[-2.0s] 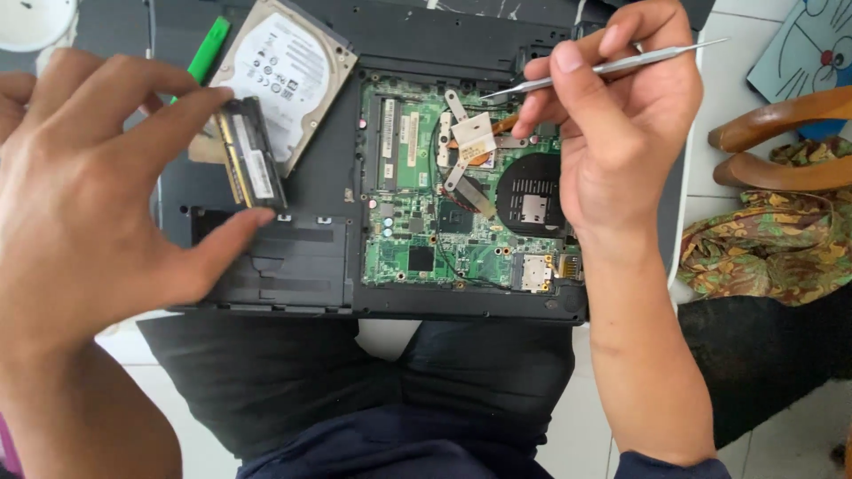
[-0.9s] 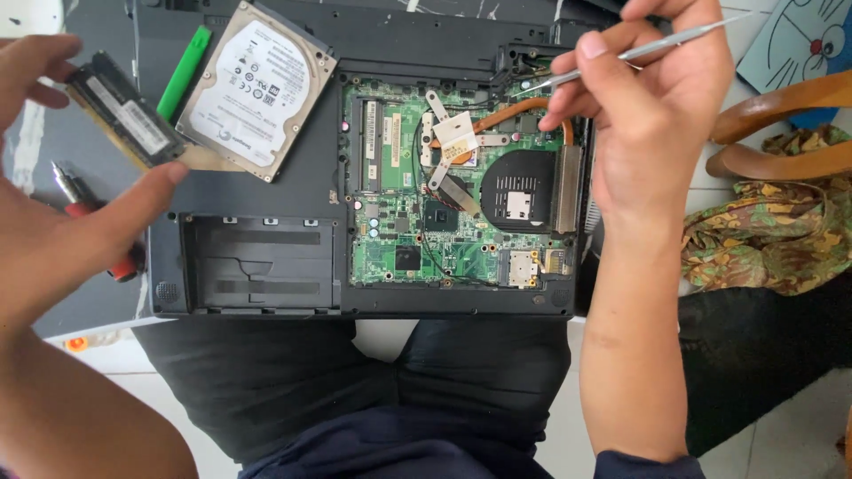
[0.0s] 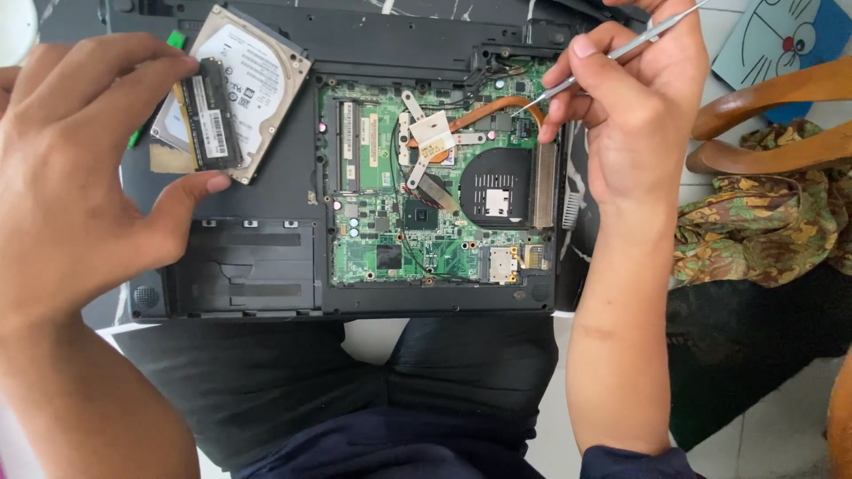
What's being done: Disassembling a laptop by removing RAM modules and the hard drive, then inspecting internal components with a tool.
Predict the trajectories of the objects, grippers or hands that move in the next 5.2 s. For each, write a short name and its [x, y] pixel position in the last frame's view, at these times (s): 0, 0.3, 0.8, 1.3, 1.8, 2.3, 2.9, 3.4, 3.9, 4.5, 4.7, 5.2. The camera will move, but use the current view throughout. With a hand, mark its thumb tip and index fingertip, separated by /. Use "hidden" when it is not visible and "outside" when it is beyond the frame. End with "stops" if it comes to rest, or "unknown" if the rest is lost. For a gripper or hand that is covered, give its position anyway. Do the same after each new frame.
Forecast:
thin metal pry tool: [610, 57] [622, 56] [618, 55] [607, 57] [616, 44] [608, 61] [594, 73] [593, 81] [600, 76] [531, 116] [518, 120] [510, 121]
left hand: [205, 180]/[189, 69] [382, 184]/[379, 107] [456, 220]/[444, 150] [430, 159]/[439, 106] [427, 151]/[455, 107] [420, 141]/[443, 104] [422, 149]/[450, 130] [431, 193]/[451, 135] [413, 172]/[417, 168] [419, 205]/[432, 186] [418, 203]/[418, 188] [398, 198]/[422, 184]
right hand: [582, 49]/outside [595, 37]/outside [579, 48]/[601, 11] [565, 54]/[613, 35] [567, 62]/outside [564, 80]/outside [560, 89]/outside [561, 92]/outside [572, 82]/outside [504, 141]/[580, 58] [491, 149]/[559, 79] [477, 152]/[544, 85]

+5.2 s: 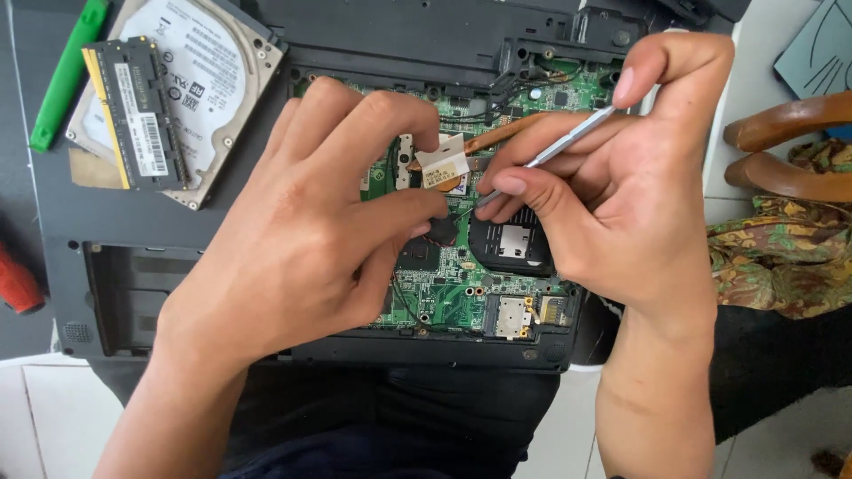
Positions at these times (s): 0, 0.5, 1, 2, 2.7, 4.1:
thin metal pry tool: [562, 144] [555, 150] [571, 141] [597, 126] [633, 120] [764, 57]
left hand: [398, 230]/[431, 217] [422, 250]/[443, 223] [416, 248]/[450, 225] [414, 243]/[445, 204] [429, 233]/[446, 206] [477, 220]/[486, 140]
right hand: [507, 171]/[629, 106] [522, 175]/[628, 104] [531, 148]/[654, 86] [544, 123]/[687, 58] [594, 102]/[728, 53] [684, 49]/[851, 28]

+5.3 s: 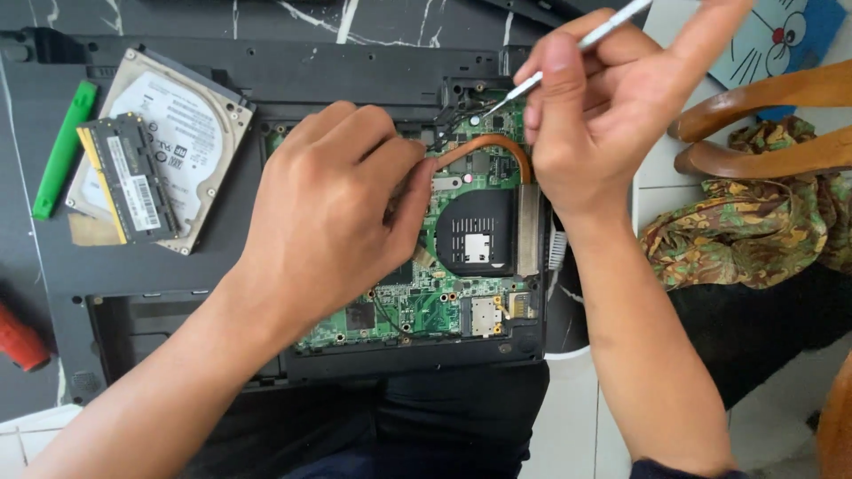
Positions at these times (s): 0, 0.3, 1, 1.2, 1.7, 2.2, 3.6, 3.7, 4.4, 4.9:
thin metal pry tool: [580, 45] [601, 52] [592, 60] [583, 62] [582, 62] [574, 68] [579, 60] [584, 60] [581, 76] [580, 82]
left hand: [419, 162]/[413, 164] [418, 163]/[413, 162] [418, 162]/[413, 164] [416, 162]/[411, 167] [417, 165]/[412, 167] [461, 125]/[456, 134] [348, 112]/[375, 103] [408, 121]/[389, 114] [449, 160]/[452, 156] [450, 186]/[453, 176]
right hand: [530, 32]/outside [532, 38]/outside [553, 46]/outside [553, 48]/outside [559, 52]/outside [563, 48]/outside [572, 37]/outside [569, 39]/outside [557, 69]/outside [550, 82]/outside

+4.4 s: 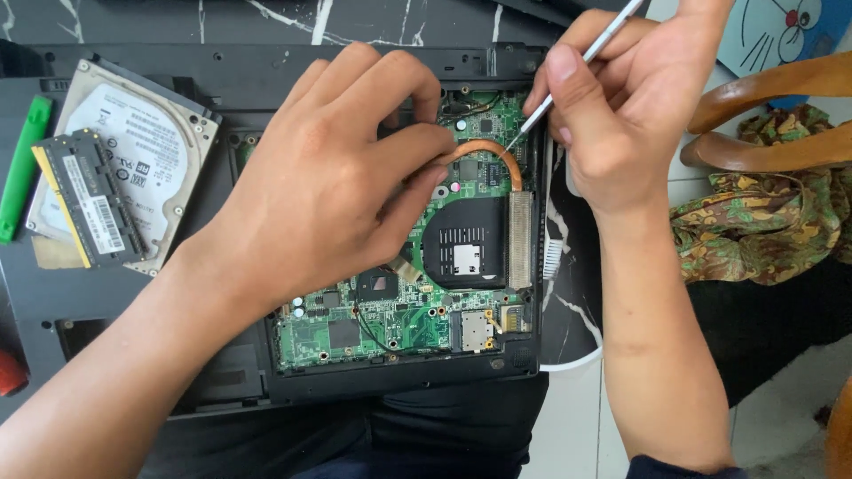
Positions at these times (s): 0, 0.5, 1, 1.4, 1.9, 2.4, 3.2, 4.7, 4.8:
thin metal pry tool: [580, 63] [579, 69] [580, 75] [590, 86] [578, 91] [580, 94] [586, 93] [587, 115] [573, 120]
left hand: [434, 162]/[437, 158] [437, 190]/[439, 179] [432, 208]/[439, 183] [430, 211]/[439, 185] [445, 227]/[459, 163] [511, 297]/[517, 182] [512, 299]/[516, 188] [449, 276]/[477, 201] [425, 265]/[467, 194]
right hand: [554, 55]/outside [547, 70]/outside [549, 76]/outside [564, 91]/outside [543, 104]/outside [560, 107]/[562, 110] [566, 98]/[565, 106] [551, 130]/outside [533, 146]/outside

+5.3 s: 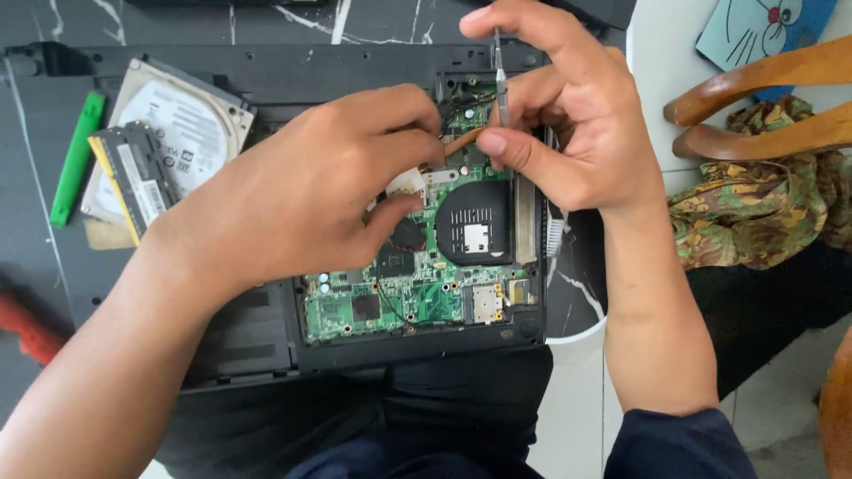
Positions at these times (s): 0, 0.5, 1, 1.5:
thin metal pry tool: [501, 82] [491, 78] [490, 77] [484, 75]
left hand: [394, 205]/[433, 168] [412, 200]/[426, 178] [418, 202]/[425, 183] [428, 252]/[415, 248]
right hand: [475, 138]/[480, 22] [466, 135]/[466, 6] [466, 141]/[464, 9] [461, 139]/[453, 13]

